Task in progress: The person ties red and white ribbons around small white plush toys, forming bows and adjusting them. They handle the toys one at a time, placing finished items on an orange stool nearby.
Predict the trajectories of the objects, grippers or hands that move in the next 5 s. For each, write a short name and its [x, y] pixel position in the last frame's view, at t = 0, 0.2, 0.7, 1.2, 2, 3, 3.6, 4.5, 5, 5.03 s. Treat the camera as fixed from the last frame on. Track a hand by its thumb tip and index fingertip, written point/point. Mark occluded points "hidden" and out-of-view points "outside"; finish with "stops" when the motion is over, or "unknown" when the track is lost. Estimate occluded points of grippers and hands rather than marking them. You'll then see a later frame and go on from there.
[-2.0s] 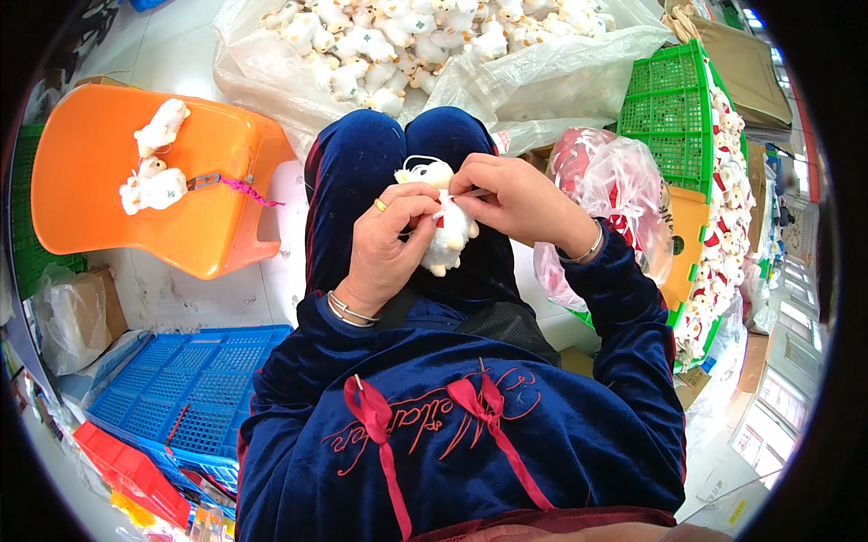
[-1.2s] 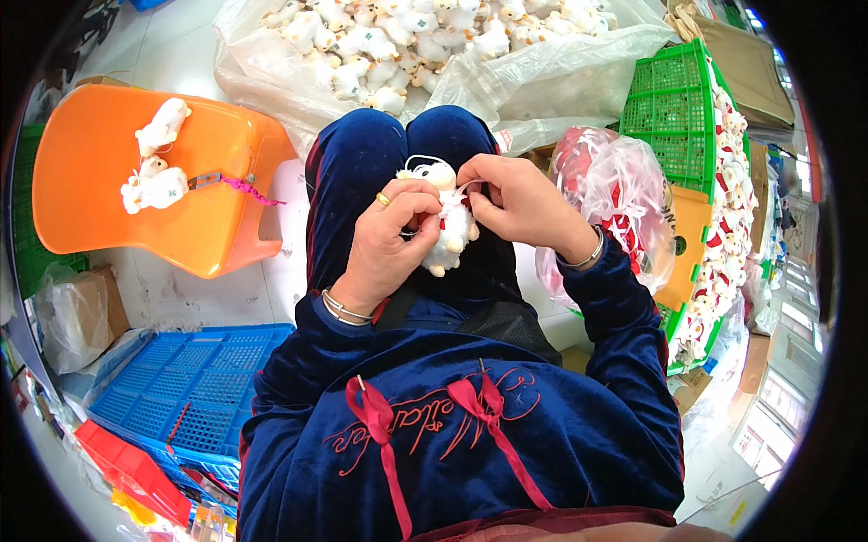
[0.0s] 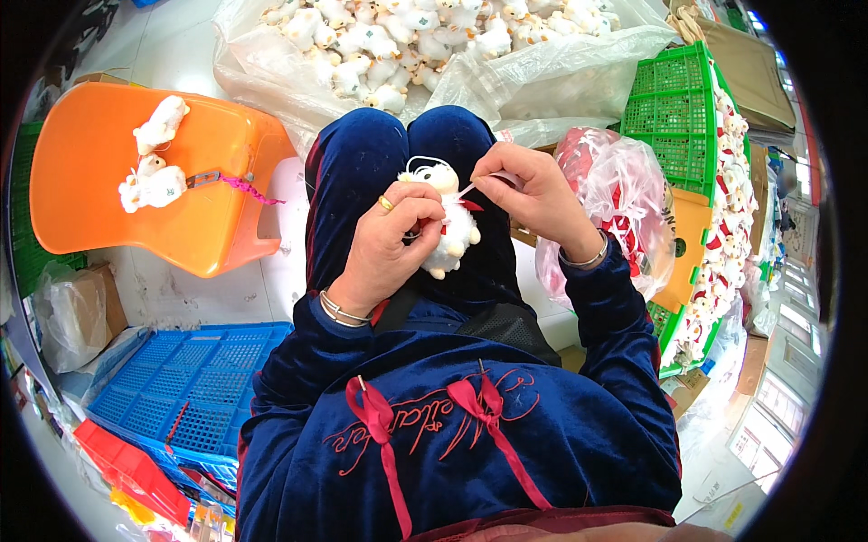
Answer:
red scarf with white ribbon ties: [461, 201] [461, 202] [463, 203] [450, 214] [462, 204] [456, 201] [456, 214] [459, 215] [453, 207] [453, 207]
left hand: [437, 225]/[439, 216] [436, 225]/[442, 213] [438, 220]/[442, 210] [442, 217]/[439, 210] [446, 210]/[445, 200] [443, 209]/[445, 198] [438, 225]/[430, 222] [448, 220]/[443, 214] [454, 217]/[452, 208] [454, 217]/[451, 209]
right hand: [480, 185]/[479, 180] [477, 194]/[478, 189] [476, 212]/[481, 208] [458, 212]/[463, 206] [487, 166]/[473, 173] [457, 203]/[458, 211] [503, 162]/[500, 183] [475, 224]/[472, 224] [467, 214]/[462, 203] [467, 213]/[463, 203]

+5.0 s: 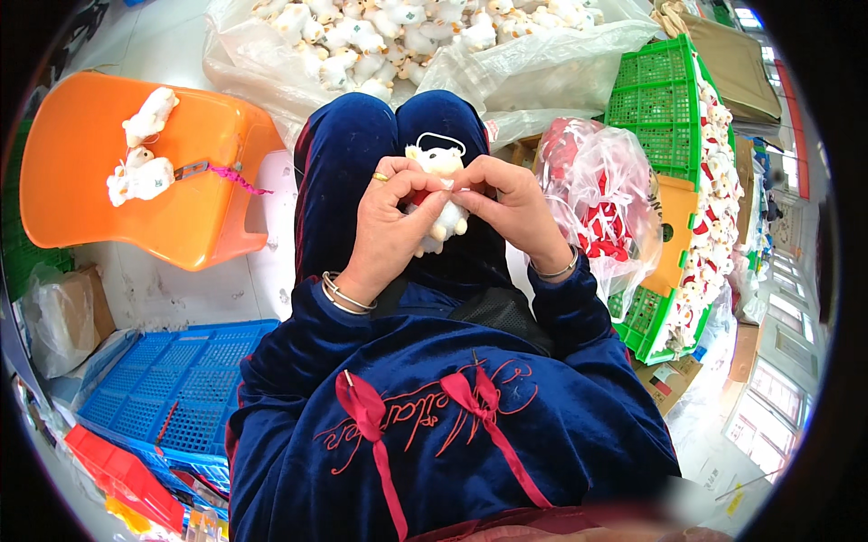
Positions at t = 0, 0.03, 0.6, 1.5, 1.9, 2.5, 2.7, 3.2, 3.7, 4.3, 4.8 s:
left hand: [444, 199]/[442, 190] [444, 199]/[442, 191] [446, 204]/[444, 197] [449, 202]/[447, 195] [451, 202]/[448, 195] [463, 187]/[456, 181] [464, 182]/[459, 178] [461, 177]/[456, 178] [457, 175]/[453, 176] [451, 185]/[444, 182] [446, 185]/[451, 175]
right hand: [457, 196]/[452, 185] [457, 196]/[453, 186] [460, 187]/[456, 177] [469, 187]/[461, 177] [467, 185]/[461, 177] [462, 170]/[467, 169] [465, 169]/[467, 169] [470, 190]/[470, 184] [464, 182]/[470, 173] [460, 186]/[467, 177] [461, 192]/[464, 179]

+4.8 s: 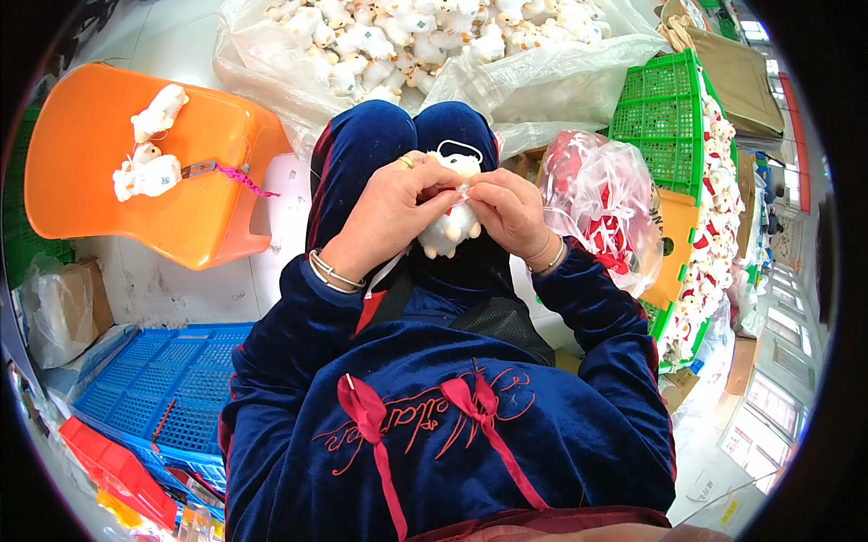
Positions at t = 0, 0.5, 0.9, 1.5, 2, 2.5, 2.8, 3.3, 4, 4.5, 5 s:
white plush lamb toy: [452, 207] [453, 209] [456, 209] [455, 206] [453, 204] [454, 203] [446, 203] [445, 207] [429, 215] [445, 210] [440, 209]
red scarf with white ribbon ties: [460, 196] [456, 203] [458, 206] [459, 195] [458, 196] [461, 199] [454, 201] [450, 206] [431, 228] [453, 226] [447, 224]
left hand: [453, 195]/[457, 186] [454, 196]/[457, 183] [454, 195]/[462, 182] [449, 197]/[449, 189] [433, 193]/[431, 188] [449, 209]/[426, 202] [441, 207]/[425, 198] [433, 215]/[428, 204] [426, 243]/[417, 230] [448, 238]/[435, 234] [439, 221]/[430, 227]
right hand: [466, 202]/[470, 190] [468, 198]/[473, 188] [468, 195]/[474, 186] [468, 200]/[475, 191] [488, 197]/[496, 196] [480, 172]/[471, 191] [464, 238]/[464, 230] [455, 226]/[465, 210] [450, 228]/[443, 221] [462, 222]/[463, 224] [454, 212]/[452, 216]

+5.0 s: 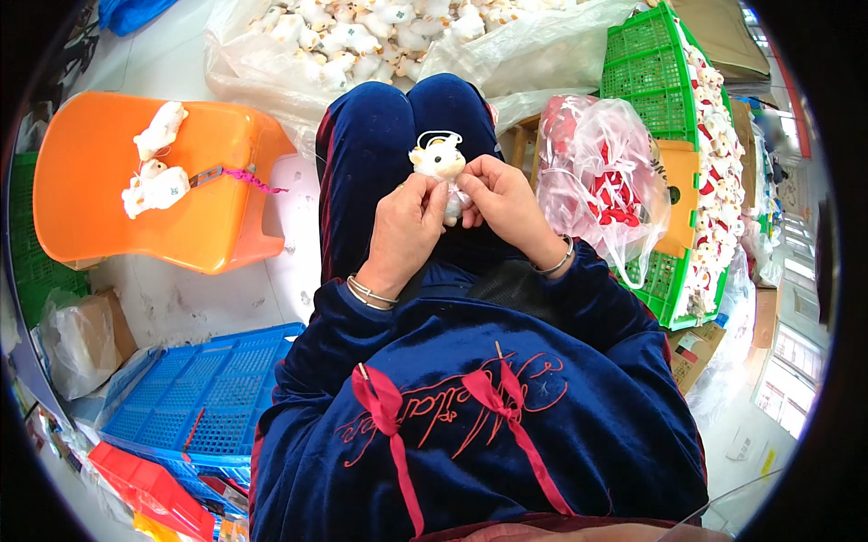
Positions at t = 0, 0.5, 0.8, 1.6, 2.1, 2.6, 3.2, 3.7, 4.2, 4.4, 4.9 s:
white plush lamb toy: [443, 178] [442, 180] [439, 179] [438, 179] [444, 173] [699, 188] hidden hidden hidden hidden hidden
white plush lamb toy: [165, 188] [165, 188] [165, 188] [165, 188] [165, 188] [165, 188] [165, 188] [165, 188] [165, 193] [206, 202] [123, 159]
red scarf with white ribbon ties: [384, 286] [384, 286] [384, 286] [384, 286] [384, 286] [384, 286] [384, 286] [356, 308] [428, 164] [445, 168] [445, 165]
left hand: [444, 189]/[436, 196] [432, 187]/[432, 203] [445, 187]/[428, 199] [428, 181]/[426, 191] [449, 216]/[429, 182] [406, 186]/[406, 157] [312, 189]/[316, 181] [177, 209]/[167, 208] [150, 191]/[137, 197] [171, 191]/[172, 186] [72, 232]/[75, 197]
right hand: [458, 179]/[457, 184] [464, 170]/[455, 179] [456, 177]/[453, 187] [455, 168]/[454, 182] [444, 200]/[446, 164] [714, 208]/[704, 186] [484, 176]/[480, 168] [428, 207]/[430, 206] [507, 104]/[490, 116] [505, 127]/[487, 116] [496, 140]/[477, 126]

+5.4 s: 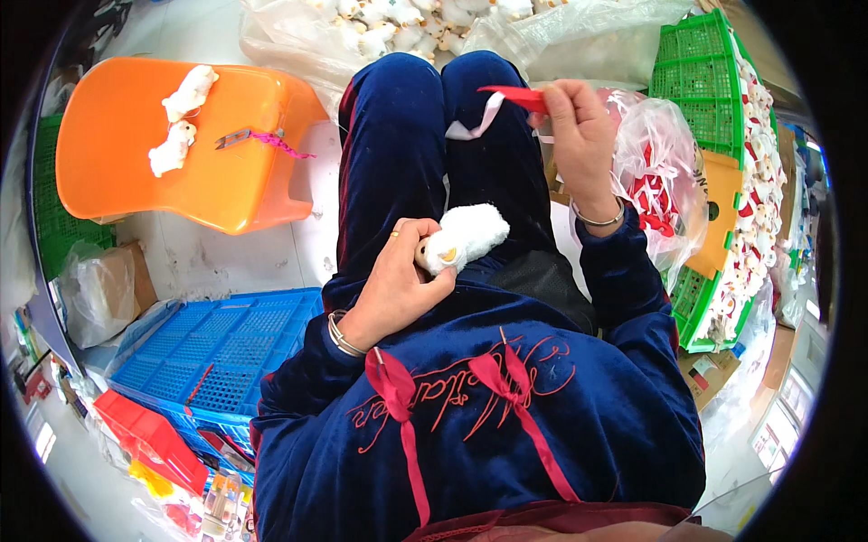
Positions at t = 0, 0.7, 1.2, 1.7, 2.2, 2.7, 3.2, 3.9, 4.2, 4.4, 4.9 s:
white plush lamb toy: [461, 237] [450, 265] [445, 262] [464, 251] [468, 226] [479, 221] [473, 214] [480, 208] stops
red scarf with white ribbon ties: [517, 99] [428, 229] [423, 243] [424, 204] [438, 174] [505, 222] [486, 219] [459, 215] [459, 214] [460, 212] [465, 205]
left hand: [447, 269]/[437, 228] [447, 259]/[443, 251] [429, 251]/[437, 232] [449, 267]/[460, 232] [473, 235]/[460, 213] [496, 229]/[485, 208] [479, 220]/[466, 213] [474, 227]/[454, 217] [473, 229]/[450, 220] [475, 227]/[452, 217] [466, 214]/[454, 208]
right hand: [530, 96]/[530, 101] [448, 244]/[443, 236] [456, 248]/[451, 238] [484, 248]/[478, 237] [493, 225]/[494, 218] [499, 224]/[500, 214] [473, 243]/[493, 211] [490, 233]/[516, 211] [492, 224]/[506, 214] [496, 221]/[509, 210] [492, 211]/[500, 201]

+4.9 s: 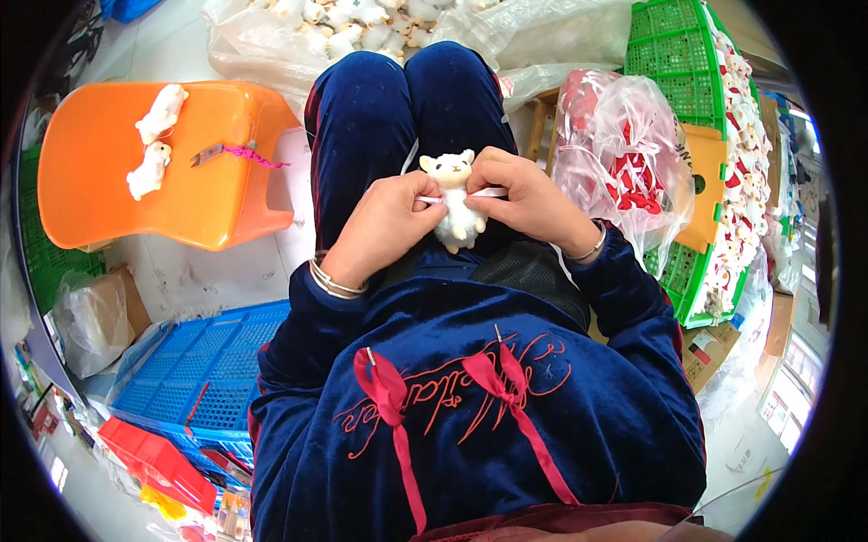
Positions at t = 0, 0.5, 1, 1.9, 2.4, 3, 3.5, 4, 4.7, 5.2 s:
red scarf with white ribbon ties: [439, 199] [452, 192] [454, 189] [459, 181] [465, 188] [451, 183] [465, 178] [467, 191] [452, 212] [473, 209]
left hand: [442, 209]/[430, 203] [434, 191]/[430, 186] [451, 196]/[452, 192] [454, 193]/[450, 182] [454, 188]/[448, 182] [453, 180]/[449, 174] [455, 192]/[452, 182] [447, 210]/[447, 201] [452, 219]/[465, 209] [457, 211]/[459, 209]
right hand: [469, 203]/[476, 192] [454, 197]/[455, 188] [452, 196]/[452, 189] [465, 154]/[462, 153] [497, 185]/[496, 201] [453, 178]/[463, 167] [482, 170]/[478, 169] [475, 145]/[483, 172] [455, 208]/[454, 187] [467, 207]/[475, 194]

